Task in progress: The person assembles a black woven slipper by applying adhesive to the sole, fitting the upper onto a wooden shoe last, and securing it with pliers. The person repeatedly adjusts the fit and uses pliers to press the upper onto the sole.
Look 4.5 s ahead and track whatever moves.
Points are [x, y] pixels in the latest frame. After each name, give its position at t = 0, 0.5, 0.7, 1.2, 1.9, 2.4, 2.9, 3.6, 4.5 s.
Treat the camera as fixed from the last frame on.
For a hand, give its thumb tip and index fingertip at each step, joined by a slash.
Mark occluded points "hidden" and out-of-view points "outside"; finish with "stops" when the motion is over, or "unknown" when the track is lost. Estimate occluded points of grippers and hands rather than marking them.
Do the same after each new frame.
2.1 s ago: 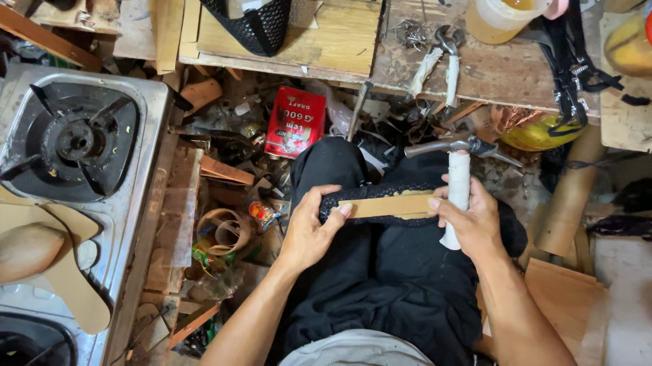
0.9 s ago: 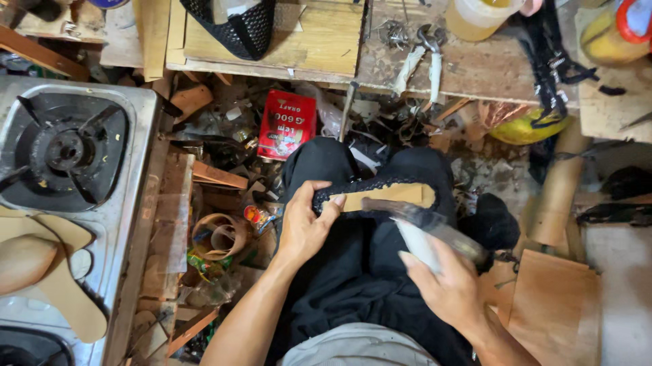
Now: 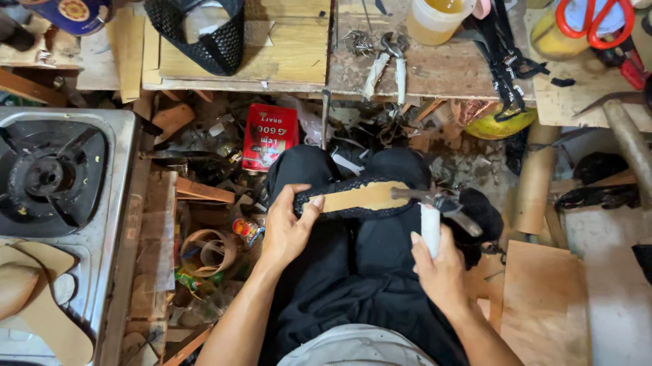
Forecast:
hammer with white-wrapped handle: [431, 224] [360, 230] [363, 227] [364, 235] [431, 218] [446, 157] [469, 57] [477, 59] [477, 59]
black woven strapped shoe on last: [359, 198] [355, 193] [354, 192] [342, 196] [346, 175] [344, 167] [366, 177] [345, 120] [400, 39]
left hand: [317, 200]/[306, 189] [299, 190]/[309, 183] [298, 188]/[310, 180] [303, 201]/[292, 190] [307, 174]/[294, 166] [306, 163]/[299, 160] [318, 185]/[342, 189] [298, 90]/[370, 95] [312, 105]/[313, 97]
right hand: [412, 238]/[425, 223] [352, 243]/[361, 235] [358, 245]/[364, 225] [355, 247]/[366, 233] [412, 215]/[418, 216] [433, 174]/[450, 160] [452, 87]/[468, 60] [357, 196]/[385, 134] [413, 91]/[442, 38]

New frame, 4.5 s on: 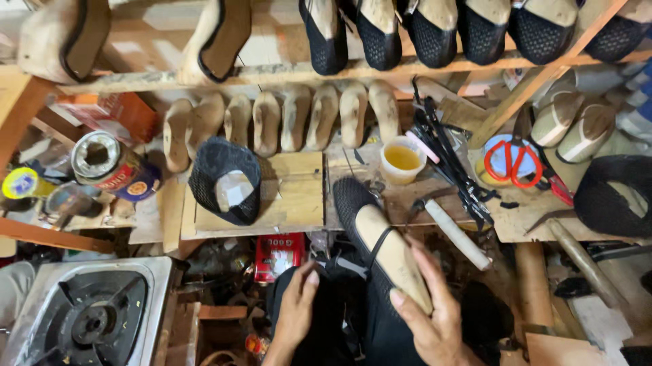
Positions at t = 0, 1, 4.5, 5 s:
black woven strapped shoe on last: [381, 249] [268, 19] hidden hidden
left hand: [314, 275]/[315, 261] [318, 281]/[319, 275] unknown
right hand: [398, 295]/[414, 248] [248, 40]/outside outside outside

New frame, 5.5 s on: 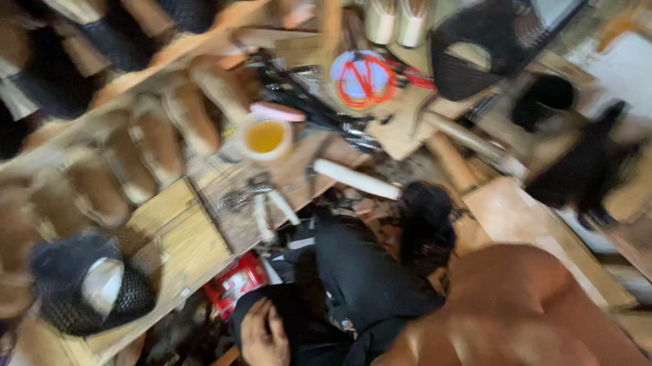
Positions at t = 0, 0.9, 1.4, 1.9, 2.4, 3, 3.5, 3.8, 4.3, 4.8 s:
wooden shoe last with black-edged insole: hidden outside outside outside outside [253, 270] [291, 305] [291, 309] [281, 330] [293, 313]
black woven slipper upper: [90, 285] [90, 285] [90, 285] [90, 285] [90, 285] [90, 285] [90, 285] [72, 276] [259, 302] [285, 302]
left hand: [272, 306]/[269, 300] [125, 298]/[91, 291] outside outside outside [267, 336]/[256, 305] [131, 319]/[82, 315] [105, 299]/[81, 298] outside/[294, 324] [244, 354]/[242, 335]
right hand: outside [336, 285]/[322, 259] [328, 281]/[318, 257] [317, 286]/[306, 260] [326, 280]/[317, 256] [287, 286]/[276, 249] [325, 294]/[296, 279] [317, 293]/[297, 270] [304, 323]/[297, 308] [359, 290]/[347, 279]

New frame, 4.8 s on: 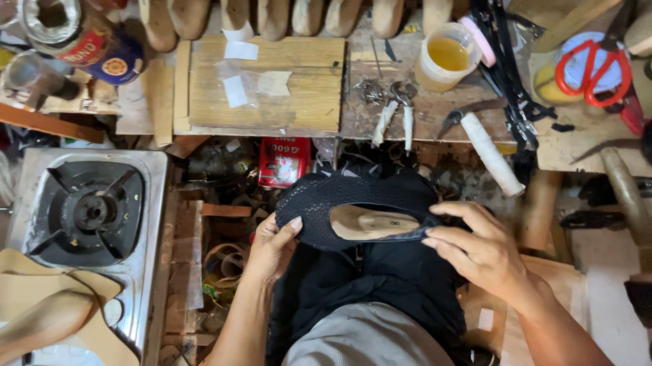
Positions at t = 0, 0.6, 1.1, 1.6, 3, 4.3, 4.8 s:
black woven slipper upper: [346, 210] [351, 228] [353, 226] stops
left hand: [296, 220]/[302, 206] [300, 217]/[308, 214] [306, 217]/[305, 222] [301, 211]/[299, 219] [306, 208]/[301, 218] stops
right hand: [432, 248]/[431, 232] [414, 250]/[417, 221] [416, 241]/[423, 221] [413, 239]/[421, 224] [455, 220]/[462, 205] [404, 240]/[408, 212] [400, 233]/[411, 211]

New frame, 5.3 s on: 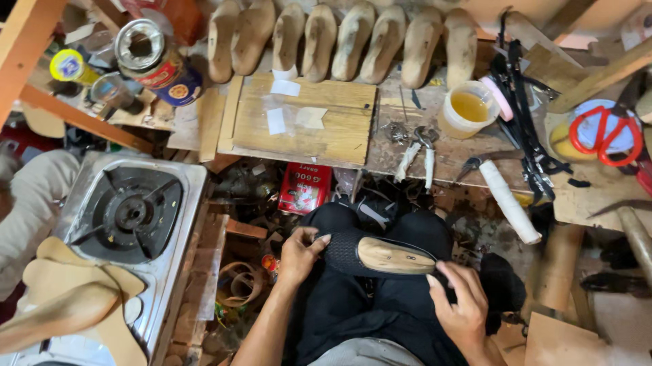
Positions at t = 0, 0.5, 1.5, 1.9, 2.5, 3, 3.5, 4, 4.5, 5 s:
small clear plastic piece: hidden hidden hidden [285, 123] [276, 119] [289, 135] [348, 179] [349, 185] [393, 205] [378, 259]
left hand: [327, 236]/[318, 234] [255, 171]/[247, 169] [303, 211]/[299, 208] [294, 126]/[282, 104] [271, 72]/[273, 72] [276, 118]/[281, 118] [321, 163]/[329, 162] [321, 177]/[326, 178] [332, 172]/[326, 152] [364, 252]/[366, 256]
right hand: [428, 278]/[438, 264] [398, 303]/[400, 294] [397, 300]/[397, 292] [395, 295]/[396, 286] [395, 291]/[394, 283] [384, 291]/[383, 280] [361, 189]/[372, 158] [382, 179]/[382, 166] [394, 215]/[391, 194] [389, 257]/[386, 242]

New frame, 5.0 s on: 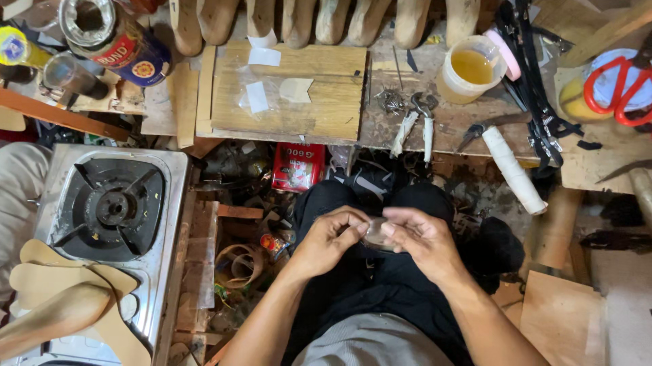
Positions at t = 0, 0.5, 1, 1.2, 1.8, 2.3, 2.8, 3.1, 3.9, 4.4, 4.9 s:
wooden shoe last with black-edged insole: [375, 232] [375, 232] [375, 232] [375, 232] [375, 232] [375, 232] [375, 232] [392, 240] [383, 237] stops
black woven slipper upper: [355, 243] [355, 243] [355, 243] [385, 247] [451, 268] [425, 254] [421, 255] [400, 249] [404, 234] [387, 229] [395, 236]
small clear plastic piece: [377, 232] [383, 247] [438, 236] [448, 236] [459, 246] [455, 246] [454, 247] hidden hidden hidden hidden
left hand: [361, 229]/[364, 232] [371, 245]/[376, 247] [333, 229]/[313, 212] [328, 228]/[317, 217] [360, 235]/[357, 239] [363, 242]/[360, 244] [355, 243]/[353, 246] [324, 225]/[322, 226] [315, 220]/[313, 217] [318, 217]/[311, 224] [310, 219]/[305, 225]
right hand: [388, 231]/[384, 215] [398, 245]/[394, 238] [452, 237]/[449, 234] [469, 242]/[467, 240] [477, 251]/[479, 253] [469, 251]/[474, 250] [466, 251]/[472, 248] [447, 246]/[457, 230] [429, 251]/[433, 233] stops

